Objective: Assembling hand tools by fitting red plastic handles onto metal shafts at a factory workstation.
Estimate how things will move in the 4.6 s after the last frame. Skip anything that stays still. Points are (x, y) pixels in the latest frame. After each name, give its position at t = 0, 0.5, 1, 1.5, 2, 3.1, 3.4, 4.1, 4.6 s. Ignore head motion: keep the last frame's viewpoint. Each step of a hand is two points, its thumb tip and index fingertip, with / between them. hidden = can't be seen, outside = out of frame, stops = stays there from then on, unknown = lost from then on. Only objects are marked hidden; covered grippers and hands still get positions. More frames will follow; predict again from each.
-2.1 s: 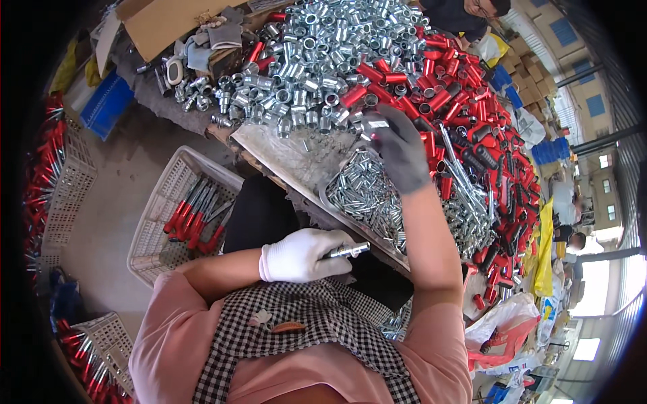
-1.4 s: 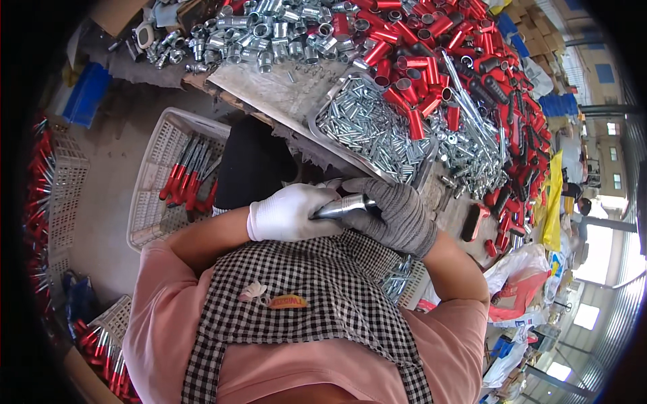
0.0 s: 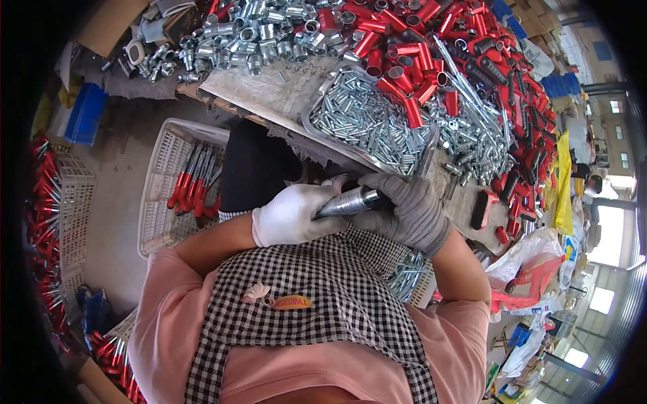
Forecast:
metal tool with red pistol grip: (323, 209) (325, 219) (328, 220) (331, 216) (328, 219) (328, 217) (326, 224) (330, 216) (332, 224)
threaded silver sleeve: (354, 200) (357, 216) (361, 214) (398, 207) (351, 215) (357, 210) (346, 222) (363, 211) (362, 221)
left hand: (340, 227)/(333, 207) (337, 241)/(338, 219) (346, 238)/(342, 217) (336, 239)/(335, 220) (341, 239)/(339, 220) (343, 234)/(340, 214) (338, 241)/(337, 223) (345, 237)/(342, 217) (343, 241)/(343, 221)
right hand: (354, 226)/(361, 176) (372, 226)/(355, 215) (362, 223)/(362, 192) (398, 221)/(394, 201) (353, 227)/(352, 195) (359, 228)/(365, 188) (372, 235)/(355, 229) (367, 232)/(379, 171) (372, 231)/(376, 185)

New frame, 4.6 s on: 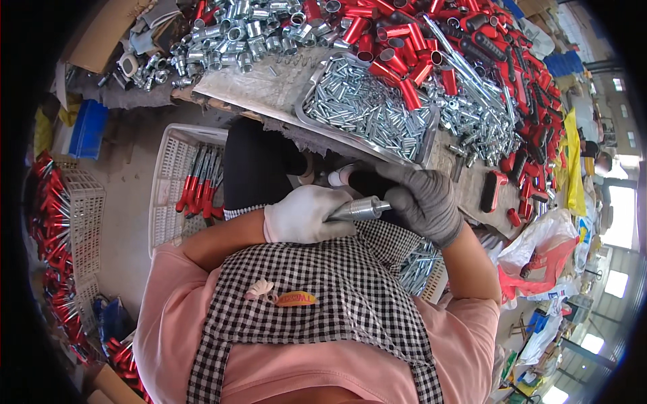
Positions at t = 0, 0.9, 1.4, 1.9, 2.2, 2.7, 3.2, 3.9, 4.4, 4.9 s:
metal tool with red pistol grip: (334, 214) (333, 213) (334, 217) (303, 174) (339, 179) (363, 206) hidden hidden (345, 201) (328, 198)
threaded silver sleeve: (365, 209) (364, 209) (365, 215) (320, 148) (272, 145) hidden hidden hidden (303, 168) (272, 175)
left hand: (346, 231)/(346, 210) (344, 236)/(347, 218) (349, 235)/(352, 212) (324, 181)/(322, 173) (297, 138)/(312, 141) (361, 192)/(368, 196) (338, 176)/(349, 180) (331, 196)/(329, 195) (312, 143)/(327, 146) (266, 144)/(281, 171)
right hand: (373, 217)/(373, 170) (374, 223)/(363, 199) (366, 231)/(359, 203) (379, 221)/(365, 163) (370, 222)/(367, 183) (361, 201)/(354, 198) (338, 171)/(341, 164) (323, 161)/(326, 153) (373, 231)/(355, 215) (368, 205)/(320, 196)

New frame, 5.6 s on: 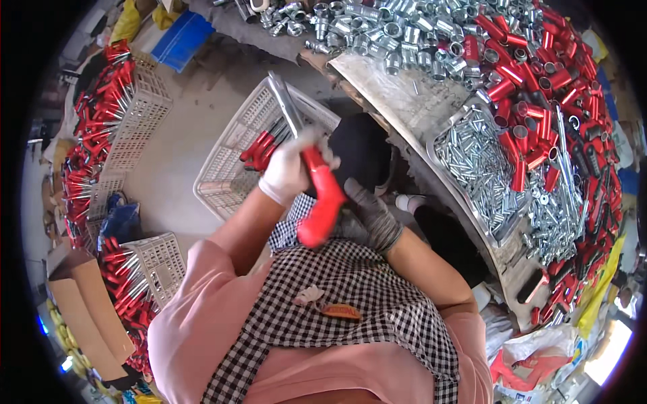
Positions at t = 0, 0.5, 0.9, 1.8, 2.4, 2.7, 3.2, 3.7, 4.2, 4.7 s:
metal tool with red pistol grip: (311, 160) (293, 175) (302, 167) hidden hidden hidden hidden hidden hidden hidden
threaded silver sleeve: (277, 87) (321, 142) hidden hidden hidden hidden hidden hidden hidden hidden
thin metal rod: hidden hidden hidden hidden hidden (460, 314) (457, 256) (440, 241) (460, 238) (521, 239)
cylindrical metal fitting: hidden hidden hidden hidden (395, 167) (426, 192) (472, 233) (471, 210) (477, 220) (538, 223)
left hand: (315, 133)/(319, 139) (280, 193)/(285, 191) (304, 170)/(305, 173) (299, 115)/(302, 109) (398, 158)/(414, 156) (451, 248)/(466, 236) (474, 237)/(479, 231) (471, 209)/(482, 189) (472, 239)/(510, 211) (522, 40)/(514, 26)
right hand: (352, 180)/(323, 191) (413, 226)/(403, 217) (419, 227)/(407, 222) (428, 291)/(424, 292) (437, 284)/(432, 286) (463, 308)/(465, 309) (450, 254)/(473, 239) (437, 245)/(434, 225) (447, 245)/(450, 218) (517, 238)/(519, 219)

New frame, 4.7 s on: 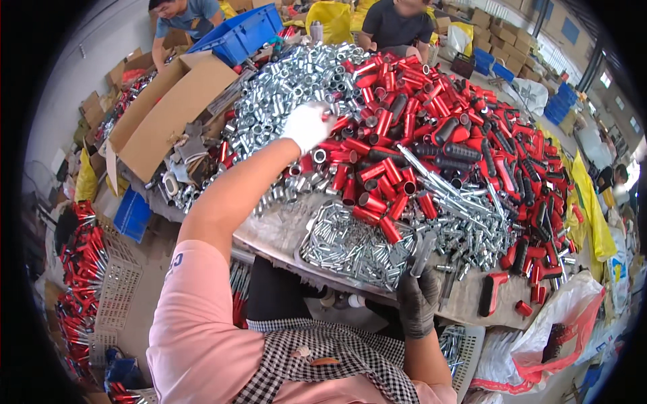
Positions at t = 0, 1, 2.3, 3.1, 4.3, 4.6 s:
thin metal rod: (416, 274) (397, 269) (393, 264) (407, 268) (346, 311) (402, 297)
cylindrical metal fitting: (425, 250) (395, 245) (396, 242) (417, 245) (339, 291) (408, 267)
short red tube: hidden (351, 115) (330, 229) stops
left hand: (337, 121)/(330, 112) (345, 114)/(357, 104) (353, 109)/(346, 103) (326, 132)/(332, 121) (329, 301)/(328, 285) (298, 225)/(298, 212)
right hand: (408, 276)/(406, 260) (390, 273)/(393, 255) (386, 269)/(392, 253) (395, 276)/(409, 256) (343, 321)/(346, 286) (398, 290)/(393, 280)

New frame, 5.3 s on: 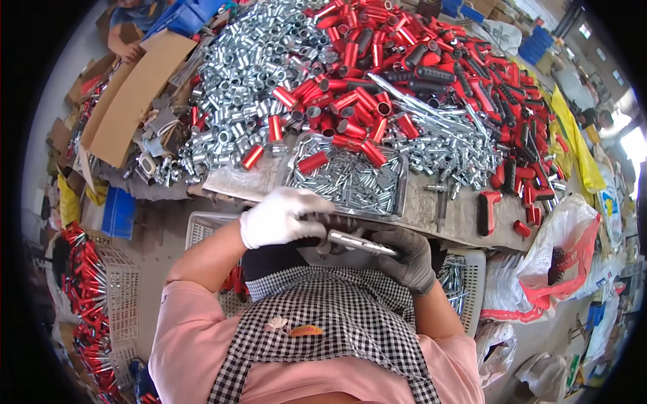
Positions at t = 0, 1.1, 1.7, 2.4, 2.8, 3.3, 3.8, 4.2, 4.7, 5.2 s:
thin metal rod: (384, 250) (394, 243) (397, 219) (411, 189) (408, 191) (406, 191) (413, 184) (416, 178) (400, 223) (395, 237)
cylindrical metal fitting: (348, 240) (376, 238) (381, 210) (398, 171) (393, 174) (390, 172) (401, 164) (405, 156) (391, 186) (372, 224)
long chrome tube: hidden hidden hidden hidden hidden hidden hidden (339, 66) (349, 205) (318, 203)
left hand: (319, 236)/(329, 212) (363, 249)/(369, 231) (374, 225)/(368, 206) (385, 74)/(382, 75) (394, 53)/(394, 49) (400, 56)/(406, 44) (404, 49)/(400, 45) (318, 66)/(320, 72) (330, 188)/(333, 187) (284, 197)/(297, 191)
right hand: (380, 258)/(376, 239) (372, 254)/(376, 217) (379, 228)/(386, 207) (402, 193)/(406, 185) (396, 194)/(402, 187) (394, 193)/(400, 186) (406, 187)/(409, 180) (411, 179)/(413, 181) (385, 228)/(389, 210) (385, 247)/(391, 228)

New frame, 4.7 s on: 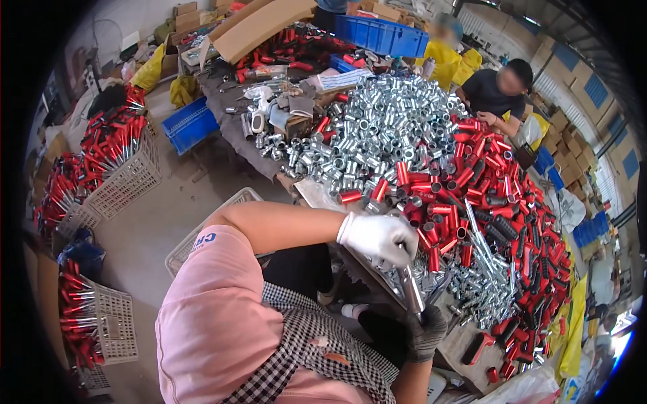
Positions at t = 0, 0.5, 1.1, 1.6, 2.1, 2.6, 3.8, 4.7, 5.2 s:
thin metal rod: (421, 317) (414, 325) (403, 321) hidden hidden hidden hidden hidden hidden
cylindrical metal fitting: (430, 288) (403, 306) (389, 300) hidden hidden hidden hidden hidden hidden
long chrome tube: (409, 283) (383, 266) (368, 266) (366, 303) (368, 304) (390, 313) (389, 308) (379, 309) (396, 302)
left hand: (406, 264)/(406, 264) (370, 246)/(379, 249) (355, 240)/(362, 245) (357, 283)/(360, 291) (376, 279)/(374, 279) (381, 254)/(386, 252) (389, 290)/(389, 286) (367, 314)/(377, 299) (360, 206)/(358, 179)
right hand: (408, 314)/(419, 304) (403, 327)/(414, 317) (391, 320)/(404, 311) (354, 324)/(390, 296) (361, 319)/(373, 305) (385, 325)/(398, 313) (376, 321)/(398, 306) (375, 328)/(398, 308) (392, 332)/(398, 315)

